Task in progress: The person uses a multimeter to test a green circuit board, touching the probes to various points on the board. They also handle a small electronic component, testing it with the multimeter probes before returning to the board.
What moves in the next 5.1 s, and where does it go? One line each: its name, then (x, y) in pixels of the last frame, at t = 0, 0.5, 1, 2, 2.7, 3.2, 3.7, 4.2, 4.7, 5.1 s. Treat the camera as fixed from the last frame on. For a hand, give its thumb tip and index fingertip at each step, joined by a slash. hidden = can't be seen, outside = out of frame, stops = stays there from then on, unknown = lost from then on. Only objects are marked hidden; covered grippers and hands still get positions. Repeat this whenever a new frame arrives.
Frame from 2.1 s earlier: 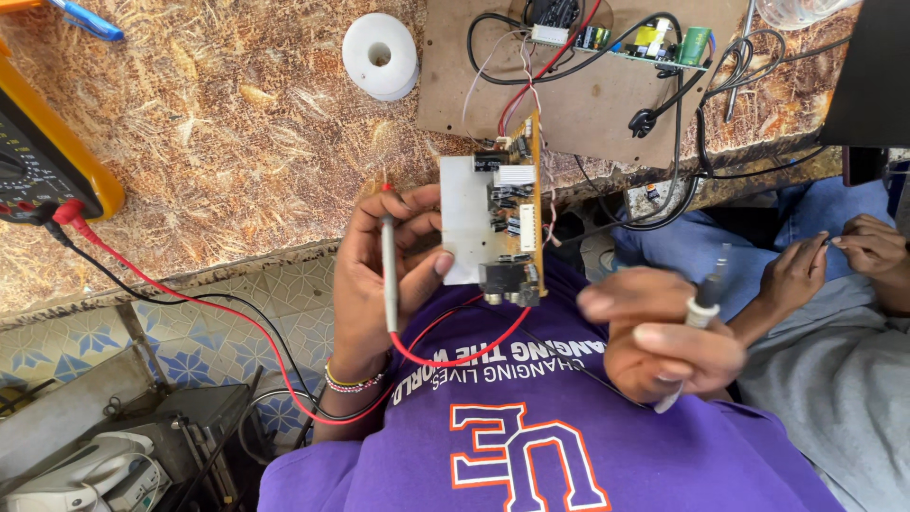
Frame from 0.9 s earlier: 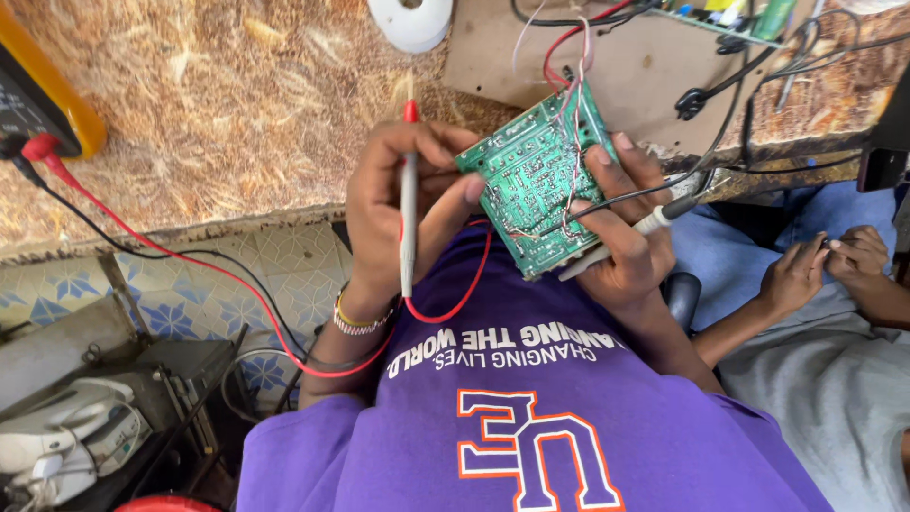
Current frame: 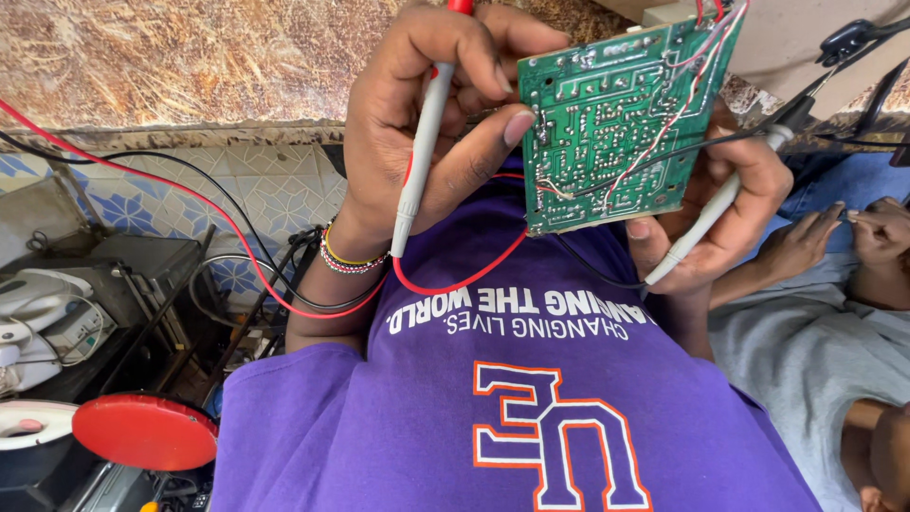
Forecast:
green circuit board: (619, 128) (612, 126) (609, 97) (611, 95) (606, 91) (607, 95) (611, 95) stops
red-tipped multimeter probe: (429, 125) (427, 130) (421, 128) (460, 138) (462, 138) (459, 139) (447, 146) stops
black-tipped multimeter probe: (729, 191) (725, 191) (724, 179) (727, 174) (726, 176) (728, 176) (731, 176) (787, 245) (703, 289) (696, 296)
left hand: (524, 117)/(492, 82) (532, 131)/(490, 83) (533, 129)/(483, 65) (543, 124)/(502, 57) (530, 107)/(507, 59) (536, 122)/(504, 58) (508, 132)/(499, 62) (513, 118)/(498, 60) stops
right hand: (639, 223)/(716, 148) (633, 225)/(724, 144) (622, 203)/(717, 127) (623, 200)/(715, 121) (621, 200)/(709, 125) (625, 200)/(707, 125) (628, 200)/(712, 127) (816, 352)/(813, 197) (673, 288)/(657, 228) (657, 275)/(648, 232)

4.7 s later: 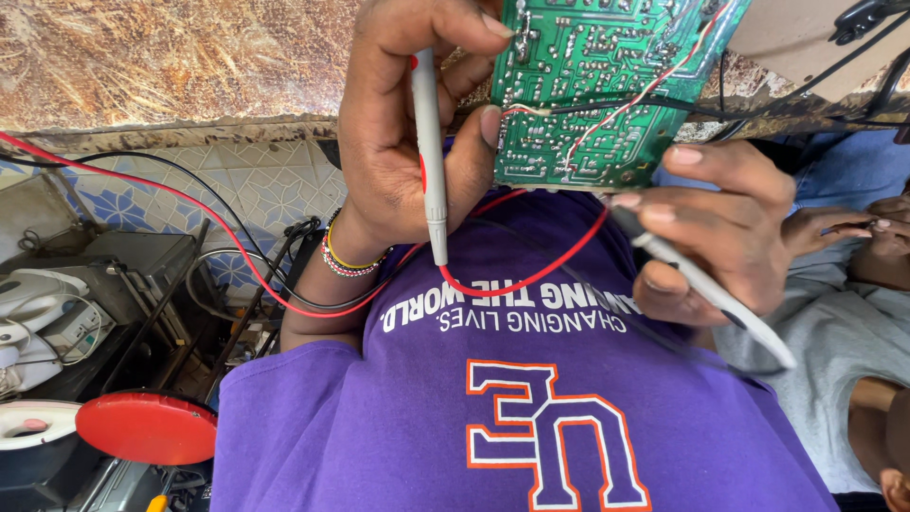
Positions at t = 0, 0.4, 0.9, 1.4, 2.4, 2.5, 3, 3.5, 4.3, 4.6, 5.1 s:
green circuit board: (609, 82) (606, 81) (606, 86) (608, 91) (597, 84) (594, 82) (592, 83) (589, 84) (588, 85) (588, 86) (582, 72)
red-tipped multimeter probe: (428, 135) (427, 134) (428, 136) (427, 140) (299, 161) (329, 171) (373, 221) (396, 242) (399, 252) (409, 256) (442, 260)
black-tipped multimeter probe: (700, 282) (692, 289) (692, 284) (691, 283) (713, 261) (713, 259) (706, 262) (704, 260) (700, 261) (698, 262) (675, 267)
left hand: (498, 101)/(478, 37) (497, 100)/(478, 37) (497, 103)/(478, 40) (496, 109)/(480, 46) (393, 135)/(428, 87) (438, 148)/(415, 90) (493, 183)/(466, 159) (505, 188)/(477, 163) (503, 194)/(473, 177) (511, 188)/(473, 178) (518, 169)/(475, 182)
right hand: (669, 281)/(652, 218) (652, 268)/(643, 222) (641, 261)/(619, 223) (631, 266)/(605, 228) (664, 243)/(640, 211) (664, 240)/(634, 210) (657, 246)/(631, 211) (652, 243)/(632, 209) (648, 246)/(627, 214) (651, 247)/(625, 211) (625, 252)/(605, 214)

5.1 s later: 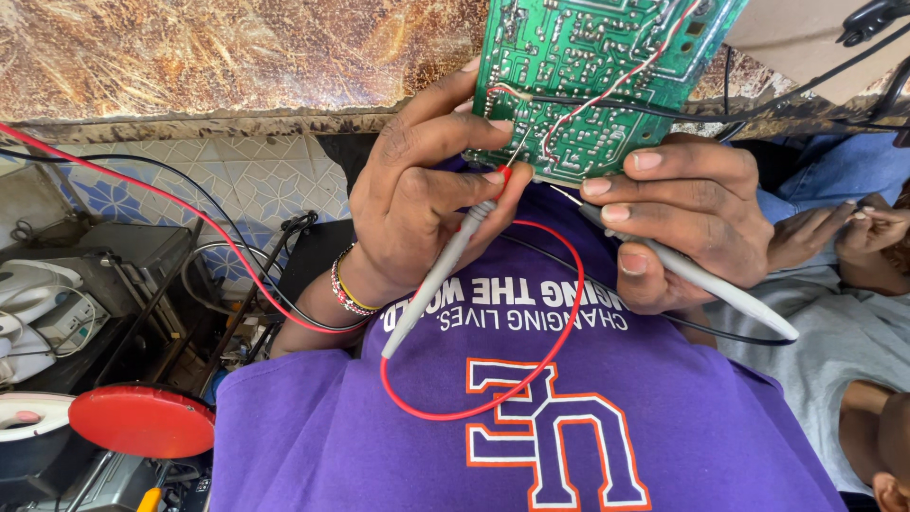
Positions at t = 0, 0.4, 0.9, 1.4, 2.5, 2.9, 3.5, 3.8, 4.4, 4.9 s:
green circuit board: (597, 68) (600, 71) (614, 87) (616, 87) (610, 81) (612, 81) (619, 88) stops
red-tipped multimeter probe: (449, 259) (458, 257) (462, 274) (469, 273) (472, 270) (470, 264) (475, 276) stops
left hand: (528, 167)/(485, 180) (538, 170)/(492, 186) (549, 190)/(498, 200) (556, 187)/(506, 207) (553, 185)/(512, 197) (548, 174)/(515, 188) (561, 188)/(513, 205) (557, 185)/(523, 203) (567, 188)/(521, 203) (562, 186)/(514, 203)
right hand: (636, 253)/(615, 214) (642, 252)/(619, 216) (658, 253)/(640, 216) (657, 252)/(638, 219) (653, 251)/(636, 212) (653, 254)/(634, 215) (660, 254)/(637, 216) stops

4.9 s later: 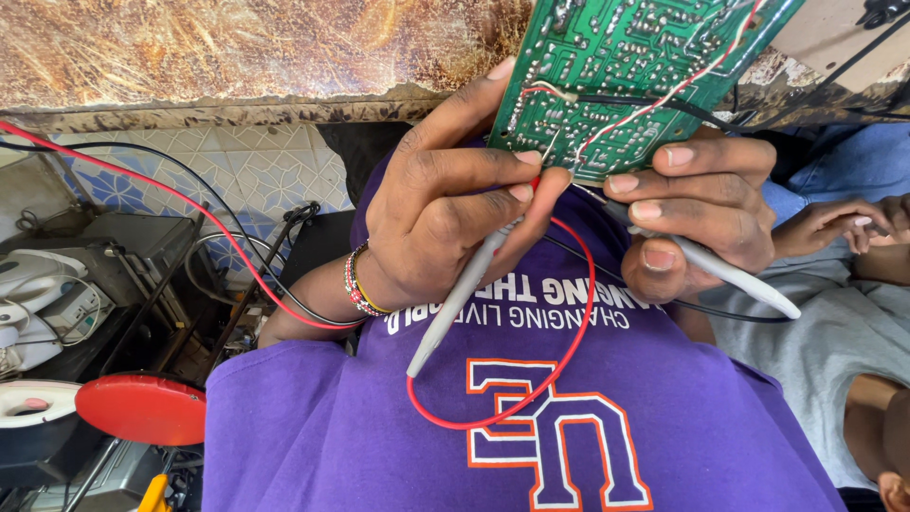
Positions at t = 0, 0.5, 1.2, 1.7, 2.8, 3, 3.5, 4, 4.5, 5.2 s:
green circuit board: (630, 71) (630, 73) (631, 63) (615, 59) (652, 75) (648, 76) (638, 75) (637, 76) (645, 69) (615, 40)
red-tipped multimeter probe: (475, 272) (479, 272) (410, 235) (328, 180) (382, 162) (382, 164) (378, 165) (377, 166) (381, 164) (380, 152)
black-tipped multimeter probe: (701, 256) (703, 257) (707, 254) (703, 252) (808, 246) (809, 247) (800, 251) (796, 257) (802, 258) (831, 180)
left hand: (566, 178)/(514, 196) (575, 182)/(523, 195) (514, 183)/(465, 165) (456, 147)/(394, 122) (495, 164)/(452, 125) (497, 166)/(450, 127) (488, 159)/(443, 126) (486, 158)/(441, 126) (491, 157)/(445, 124) (470, 144)/(406, 113)
right hand: (671, 251)/(645, 212) (668, 252)/(645, 211) (663, 241)/(642, 207) (657, 241)/(632, 207) (783, 219)/(780, 169) (787, 221)/(782, 167) (769, 223)/(767, 169) (769, 229)/(757, 178) (778, 243)/(768, 186) (726, 137)/(802, 124)

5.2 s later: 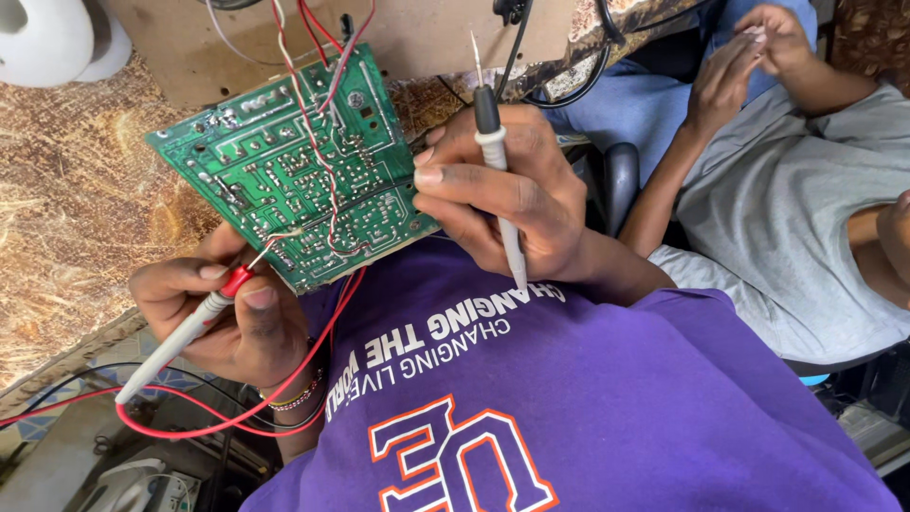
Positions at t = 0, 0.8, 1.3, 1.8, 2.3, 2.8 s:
green circuit board: (296, 174) (289, 169) (290, 172) (293, 173) (332, 175) (341, 179)
black-tipped multimeter probe: (500, 188) (495, 183) (499, 181) (502, 180) (503, 195) (559, 210)
left hand: (254, 288)/(210, 283) (252, 287)/(205, 281) (255, 286)/(208, 282) (258, 286)/(211, 286) (277, 283)/(230, 279) (282, 287)/(242, 280)
right hand: (418, 192)/(432, 174) (427, 183)/(428, 173) (428, 184)/(430, 168) (434, 183)/(432, 168) (434, 202)/(440, 180) (612, 253)/(536, 126)

